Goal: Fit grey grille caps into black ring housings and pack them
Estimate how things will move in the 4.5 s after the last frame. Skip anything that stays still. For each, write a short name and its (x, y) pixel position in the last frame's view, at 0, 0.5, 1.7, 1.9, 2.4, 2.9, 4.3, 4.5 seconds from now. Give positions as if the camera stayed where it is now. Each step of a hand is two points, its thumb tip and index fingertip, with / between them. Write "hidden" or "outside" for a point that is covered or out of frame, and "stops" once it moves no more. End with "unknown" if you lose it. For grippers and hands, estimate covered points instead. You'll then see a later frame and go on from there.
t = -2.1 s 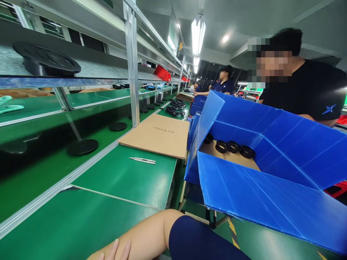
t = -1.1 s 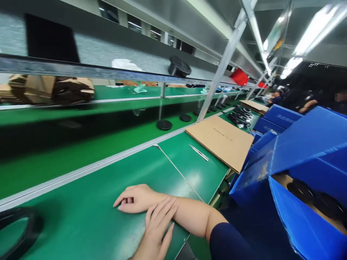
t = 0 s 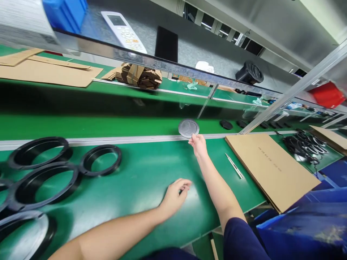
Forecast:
grey round grille cap: (189, 129) (189, 177) (168, 191) (167, 191) (168, 188) (165, 188) (172, 173) (172, 172)
left hand: (188, 190)/(192, 186) (178, 187)/(178, 173) (148, 180)/(173, 172) (145, 179)/(173, 172) (147, 174)/(175, 176) (154, 177)/(172, 181) (147, 182)/(147, 175) (148, 180)/(148, 174)
right hand: (192, 131)/(196, 136) (198, 204)/(202, 199) (182, 197)/(171, 189) (195, 195)/(180, 186) (196, 195)/(182, 181) (160, 218)/(164, 190) (164, 195)/(174, 163) (161, 194)/(171, 163)

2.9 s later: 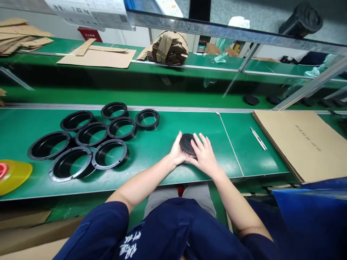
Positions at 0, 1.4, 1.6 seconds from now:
grey round grille cap: (188, 144) (193, 135) (193, 135)
left hand: (180, 133)/(194, 137) (176, 133)/(176, 130) (176, 132)/(176, 129)
right hand: (185, 158)/(189, 141) (188, 146)/(196, 125) (185, 145)/(194, 126)

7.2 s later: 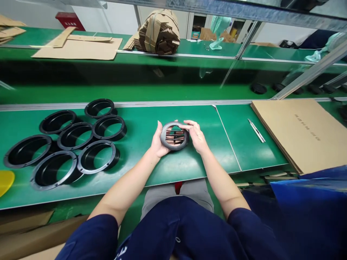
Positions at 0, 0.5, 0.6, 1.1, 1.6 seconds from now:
grey round grille cap: (175, 136) (174, 136) (174, 135) (176, 139) (187, 130)
black ring housing: (109, 127) (109, 127) (109, 127) (109, 127) (126, 122)
left hand: (159, 121)/(178, 121) (159, 121)/(177, 121) (159, 121)/(177, 122) (164, 124)/(182, 129) (140, 127)/(143, 122)
right hand: (191, 128)/(179, 127) (190, 130)/(178, 130) (190, 130)/(179, 129) (172, 152)/(174, 129) (181, 140)/(188, 119)

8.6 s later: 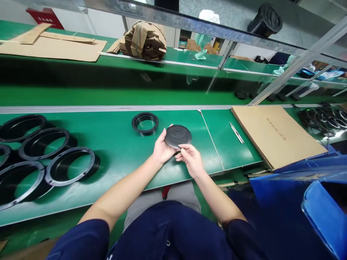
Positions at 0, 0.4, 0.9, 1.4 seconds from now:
grey round grille cap: (178, 136) (178, 143) (177, 144) (173, 141)
left hand: (166, 129)/(176, 126) (168, 134)/(178, 131) (165, 131)/(178, 130) (158, 127)/(176, 130)
right hand: (183, 148)/(181, 144) (189, 147)/(186, 137) (190, 140)/(180, 137) (184, 142)/(177, 132)

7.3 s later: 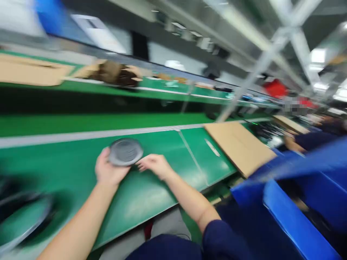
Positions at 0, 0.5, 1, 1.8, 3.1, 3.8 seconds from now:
grey round grille cap: (125, 152) (137, 159) (139, 160) (137, 159) (139, 163) (110, 177)
black ring housing: (22, 220) (22, 220) (22, 220) (22, 220) (113, 179) (110, 183)
left hand: (135, 142)/(141, 140) (124, 153)/(135, 146) (128, 153)/(139, 147) (122, 150)/(138, 148) (130, 187)/(130, 182) (84, 197)/(85, 190)
right hand: (141, 161)/(138, 163) (144, 155)/(138, 153) (147, 151)/(139, 156) (154, 147)/(142, 149) (133, 182)/(136, 151) (105, 177)/(106, 157)

